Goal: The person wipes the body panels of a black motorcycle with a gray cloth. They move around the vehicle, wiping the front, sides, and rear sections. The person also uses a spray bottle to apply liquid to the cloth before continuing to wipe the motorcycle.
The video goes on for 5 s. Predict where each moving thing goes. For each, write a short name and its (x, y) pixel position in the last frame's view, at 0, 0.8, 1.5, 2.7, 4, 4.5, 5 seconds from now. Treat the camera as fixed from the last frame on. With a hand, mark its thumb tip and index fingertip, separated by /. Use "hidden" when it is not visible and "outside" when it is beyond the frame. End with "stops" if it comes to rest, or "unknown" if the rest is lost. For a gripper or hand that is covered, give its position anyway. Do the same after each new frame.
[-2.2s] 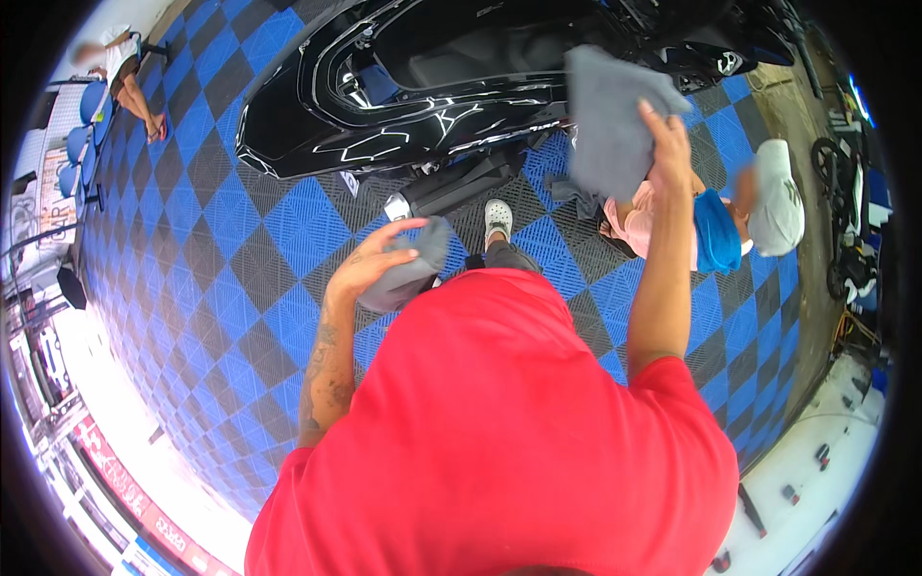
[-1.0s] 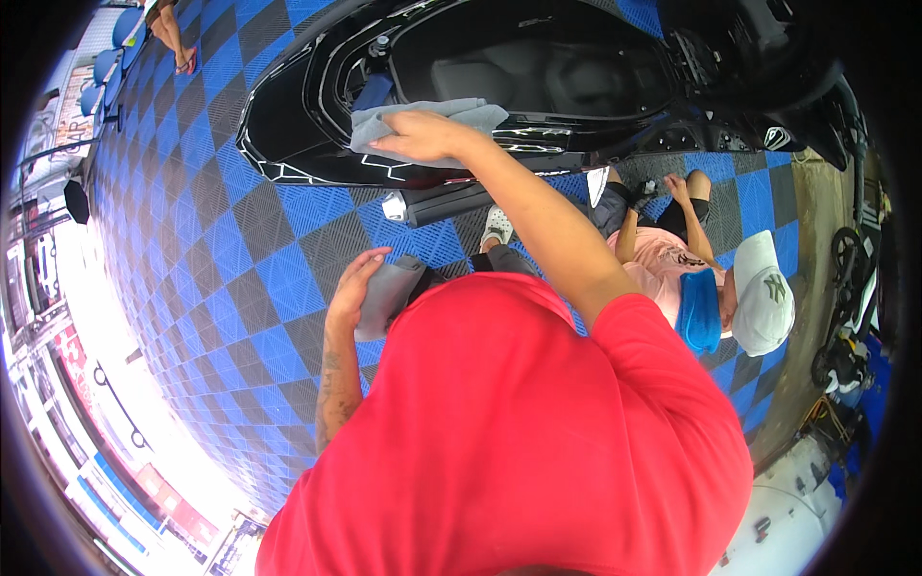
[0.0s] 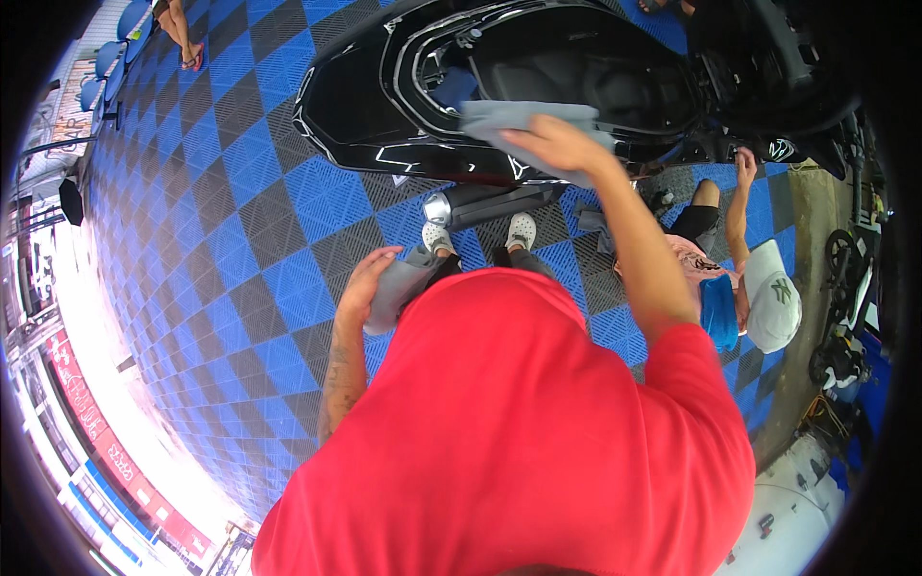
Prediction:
gray microfiber cloth: (530, 132) (664, 202) (446, 148) (369, 120) (435, 162) (415, 168) (641, 174)
blue-gray microfiber cloth: (399, 288) (347, 272) (336, 273) hidden (319, 284) (344, 280) (406, 315)
left hand: (390, 255)/(401, 251) (347, 232)/(361, 232) (331, 237)/(343, 237) unknown
right hand: (500, 135)/(507, 137) (673, 194)/(676, 166) (395, 176)/(411, 132) (316, 145)/(321, 103) (387, 198)/(392, 150) (349, 217)/(340, 170) (636, 175)/(647, 165)

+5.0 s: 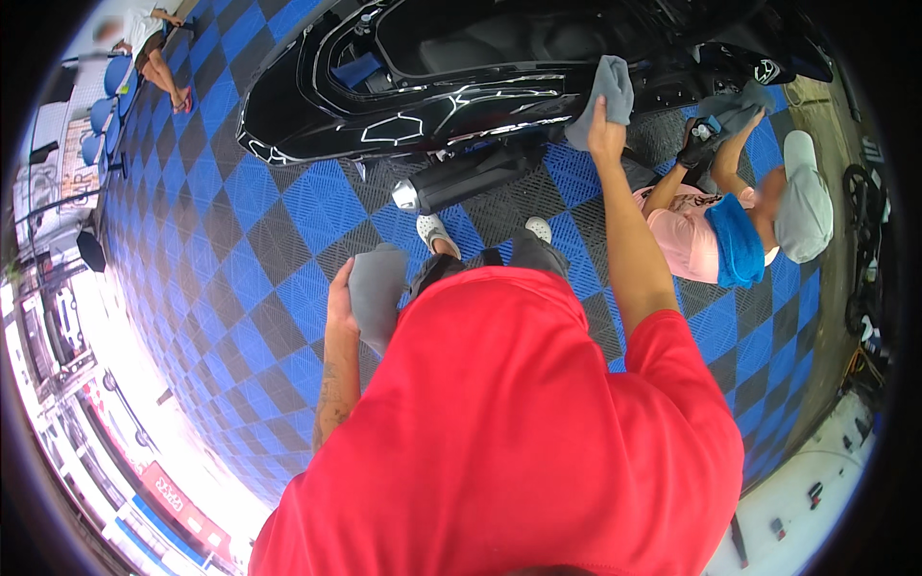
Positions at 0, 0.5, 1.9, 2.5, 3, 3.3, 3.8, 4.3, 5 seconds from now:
gray microfiber cloth: (605, 98) (618, 101) (663, 245) (629, 226) (645, 145) (570, 121) (617, 103) (605, 99) (626, 93)
blue-gray microfiber cloth: (377, 294) (418, 326) (360, 215) (469, 262) (437, 269) (429, 267) (428, 303) (438, 264) (450, 279)
left hand: (351, 258)/(377, 254) (383, 299)/(394, 277) (324, 230)/(342, 221) (450, 269)/(446, 282) (432, 281)/(427, 292) (423, 288)/(419, 299) (425, 325)/(422, 335) (432, 289)/(428, 299) (447, 299)/(444, 310)
right hand: (598, 99)/(611, 89) (614, 94)/(610, 90) (742, 325)/(730, 251) (686, 182)/(637, 165) (650, 145)/(632, 116) (549, 134)/(574, 103) (609, 88)/(625, 89) (604, 90)/(614, 82) (622, 78)/(636, 77)

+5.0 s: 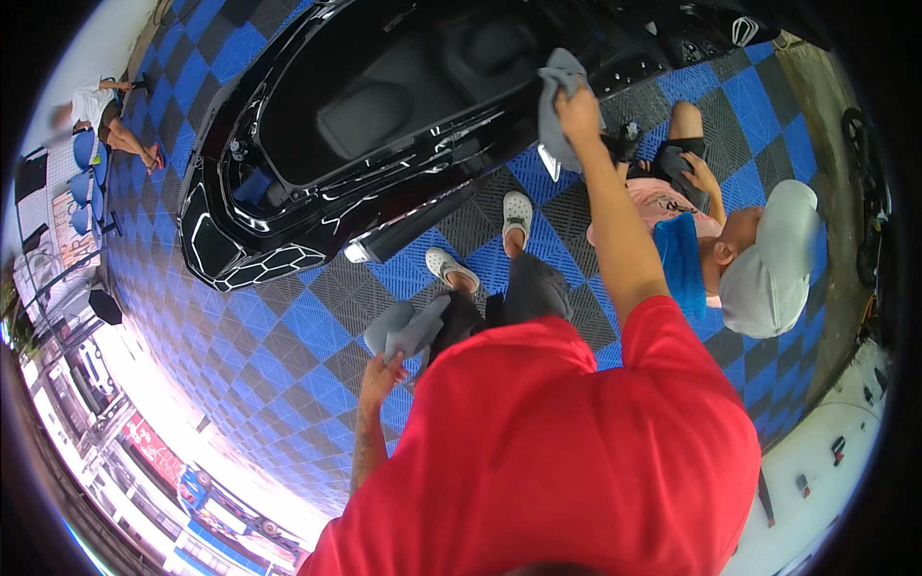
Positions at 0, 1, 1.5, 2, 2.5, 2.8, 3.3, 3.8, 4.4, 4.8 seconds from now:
gray microfiber cloth: (562, 104) (535, 235) (578, 223) (582, 189) (514, 122) (420, 170) (476, 157) (501, 118) (514, 96) (582, 69)
blue-gray microfiber cloth: (405, 328) (423, 326) (455, 325) (470, 360) (466, 310) (461, 280) stops
left hand: (399, 353)/(402, 359) (417, 358)/(421, 354) (441, 353)/(448, 354) (450, 386)/(457, 401) (448, 296)/(439, 289) (417, 214)/(409, 212) (401, 198)/(397, 200) stops
right hand: (554, 88)/(574, 79) (548, 223)/(530, 200) (607, 226)/(593, 208) (625, 171)/(611, 160) (498, 123)/(505, 101) (390, 185)/(380, 167) (460, 163)/(475, 138) (490, 116)/(501, 95) (489, 96)/(504, 73) (582, 56)/(582, 41)

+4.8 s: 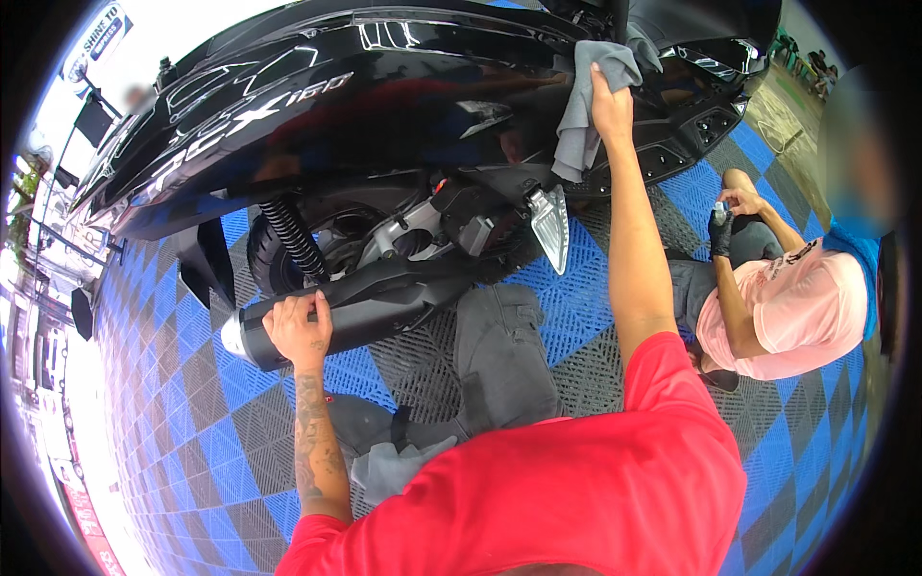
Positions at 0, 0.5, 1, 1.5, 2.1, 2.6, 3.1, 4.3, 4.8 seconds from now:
gray microfiber cloth: (594, 98) (404, 78) (555, 79) (565, 87) (488, 140) (597, 96) (346, 269) (379, 178) (314, 192)
left hand: (317, 294)/(313, 304) (310, 298)/(307, 308) (315, 295)/(310, 306) (315, 297)/(309, 308) (314, 296)/(309, 305) (321, 297)/(314, 306) (300, 310)/(292, 309) (313, 300)/(308, 307) (318, 297)/(314, 303)
right hand: (587, 62)/(587, 63) (357, 120)/(375, 63) (532, 61)/(529, 84) (563, 66)/(553, 63) (446, 132)/(468, 115) (612, 69)/(606, 78) (374, 242)/(347, 234) (363, 207)/(341, 180) (301, 220)/(280, 195)

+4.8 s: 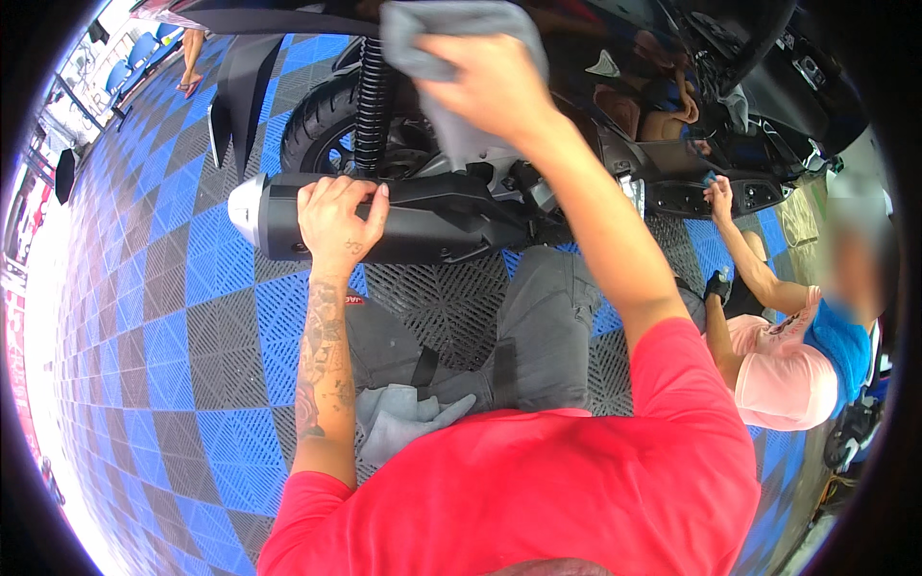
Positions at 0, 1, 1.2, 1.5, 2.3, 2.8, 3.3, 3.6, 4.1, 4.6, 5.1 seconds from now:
gray microfiber cloth: (461, 65) (534, 57) (628, 83) (217, 48) (181, 57) (192, 59) (213, 12) (229, 5) (199, 28) (631, 50) (525, 331)
left hand: (383, 185)/(374, 191) (385, 194)/(375, 199) (392, 194)/(382, 199) (393, 190)/(383, 195) (391, 189)/(381, 188) (397, 187)/(387, 185) (401, 190)/(391, 187) (397, 187)/(387, 185) (393, 183)/(384, 183) (379, 185)/(369, 188) (378, 187)/(368, 189)
right hand: (428, 86)/(419, 50) (538, 18)/(554, 2) (666, 11)/(657, 10) outside outside outside (199, 6)/outside outside (161, 9)/(160, 3) (681, 35)/(685, 4) (532, 299)/(531, 268)

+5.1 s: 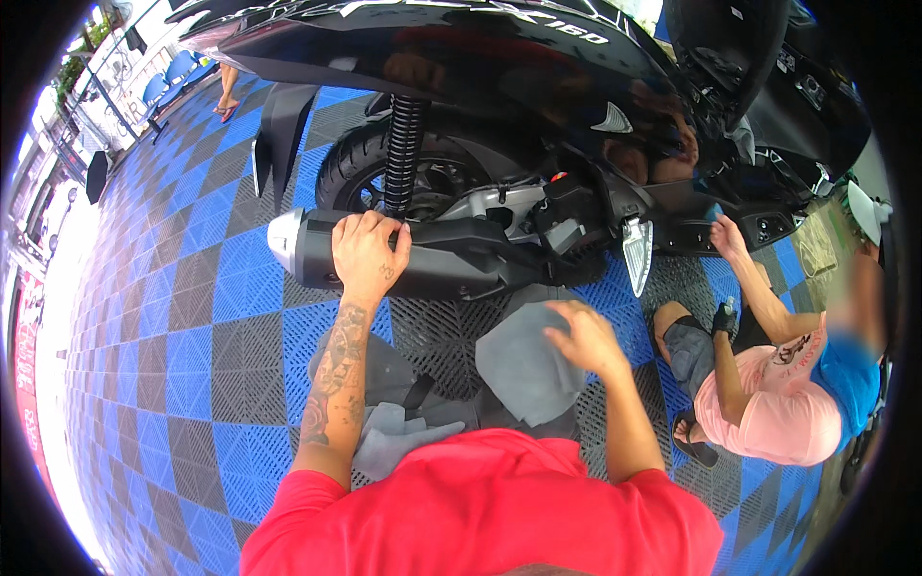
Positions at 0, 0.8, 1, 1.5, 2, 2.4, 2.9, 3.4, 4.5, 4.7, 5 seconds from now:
blue-gray microfiber cloth: (398, 438) (409, 425) (574, 282) (598, 300) (487, 244) (465, 270) (492, 305) (698, 125) (688, 155) (685, 144) (664, 117)
left hand: (405, 227)/(396, 228) (406, 227)/(398, 229) (409, 226)/(400, 228) (409, 224)/(399, 223) (436, 227)/(449, 207) (382, 237)/(423, 219) (423, 244)/(427, 238) (373, 233)/(366, 228) (374, 216)/(360, 221) (367, 216)/(355, 220) (355, 218)/(343, 224)
right hand: (543, 336)/(543, 307) (424, 408)/(410, 397) (571, 293)/(528, 262) (624, 278)/(589, 242) (524, 271)/(521, 254) (535, 221)/(509, 210) (537, 295)/(532, 261) (669, 94)/(707, 71) (693, 105)/(686, 116) (681, 86)/(676, 105) (634, 63)/(646, 63)

